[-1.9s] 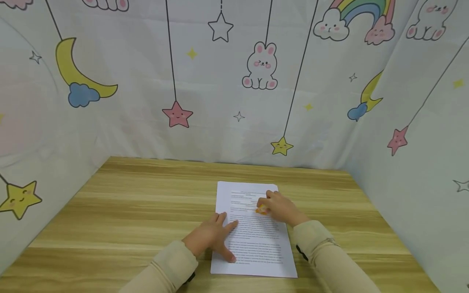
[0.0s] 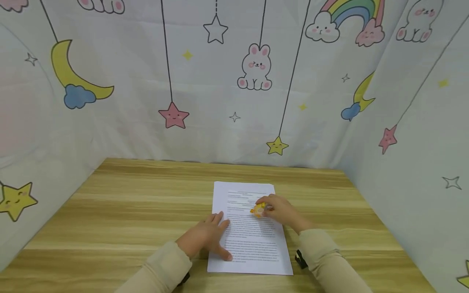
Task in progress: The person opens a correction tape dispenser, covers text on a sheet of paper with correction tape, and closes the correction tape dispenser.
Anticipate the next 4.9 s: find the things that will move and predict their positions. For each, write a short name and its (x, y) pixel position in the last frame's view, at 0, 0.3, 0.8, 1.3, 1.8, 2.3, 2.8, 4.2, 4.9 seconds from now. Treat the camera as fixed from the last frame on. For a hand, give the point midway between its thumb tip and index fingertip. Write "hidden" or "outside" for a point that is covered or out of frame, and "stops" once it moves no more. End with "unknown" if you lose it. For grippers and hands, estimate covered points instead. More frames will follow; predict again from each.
yellow-orange correction tape dispenser: (259, 210) (241, 211) (235, 210) (234, 211) (233, 211) (236, 211) (244, 211) (267, 209) (263, 213)
right hand: (255, 207) (238, 208) (231, 207) (231, 208) (230, 209) (234, 210) (241, 210) (263, 208) (259, 212)

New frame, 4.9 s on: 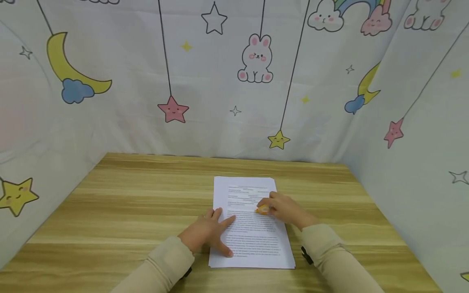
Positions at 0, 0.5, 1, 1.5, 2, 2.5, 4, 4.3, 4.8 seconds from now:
yellow-orange correction tape dispenser: (264, 208) (261, 210) (274, 210) (285, 210) (272, 209) (244, 212) (238, 212) (243, 212) (253, 213)
right hand: (259, 207) (257, 208) (270, 207) (279, 208) (267, 208) (240, 208) (234, 211) (238, 211) (249, 211)

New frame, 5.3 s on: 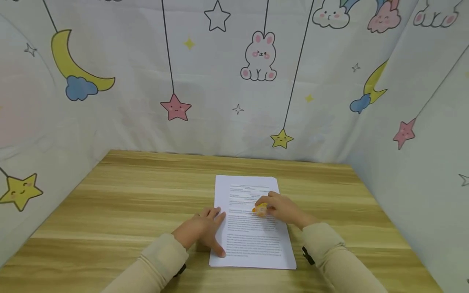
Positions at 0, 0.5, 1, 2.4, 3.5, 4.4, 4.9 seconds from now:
yellow-orange correction tape dispenser: (260, 209) (269, 214) (262, 215) (281, 215) (281, 208) (236, 217) (235, 217)
right hand: (257, 207) (265, 211) (258, 212) (278, 213) (276, 206) (232, 214) (231, 215)

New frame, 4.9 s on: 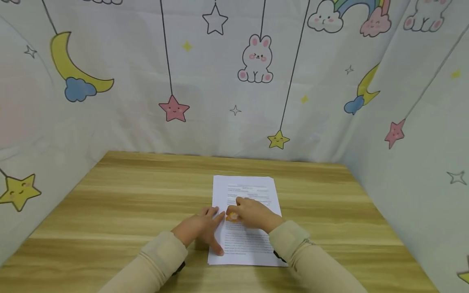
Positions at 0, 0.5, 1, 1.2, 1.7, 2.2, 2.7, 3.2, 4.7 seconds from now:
yellow-orange correction tape dispenser: (233, 216) (233, 216) (234, 216) (236, 216) (244, 217) (257, 218) (265, 218) (267, 218) (257, 221)
right hand: (229, 214) (230, 214) (229, 215) (231, 215) (239, 215) (253, 216) (262, 215) (263, 217) (254, 219)

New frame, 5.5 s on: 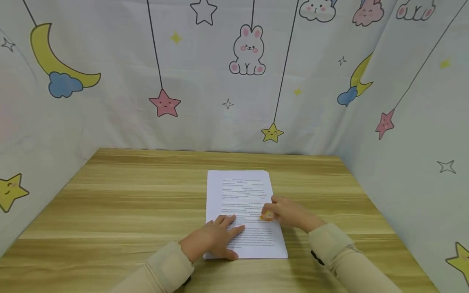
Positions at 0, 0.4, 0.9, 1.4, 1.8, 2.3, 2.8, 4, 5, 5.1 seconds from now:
yellow-orange correction tape dispenser: (268, 215) (275, 215) (277, 216) (274, 210) (250, 211) (229, 218) (227, 219) (249, 220) (263, 219) (262, 219)
right hand: (264, 213) (268, 214) (271, 213) (270, 208) (246, 210) (224, 215) (223, 217) (243, 219) (259, 217) (257, 218)

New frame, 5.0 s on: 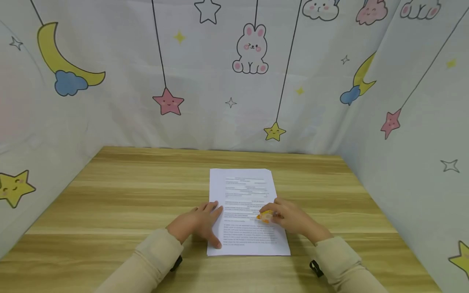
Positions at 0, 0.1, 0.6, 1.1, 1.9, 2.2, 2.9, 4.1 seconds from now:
yellow-orange correction tape dispenser: (265, 216) (264, 217) (250, 218) (250, 220) (249, 221) (252, 221) (269, 222) (274, 216)
right hand: (261, 215) (260, 216) (247, 216) (245, 217) (243, 222) (246, 221) (264, 221) (270, 216)

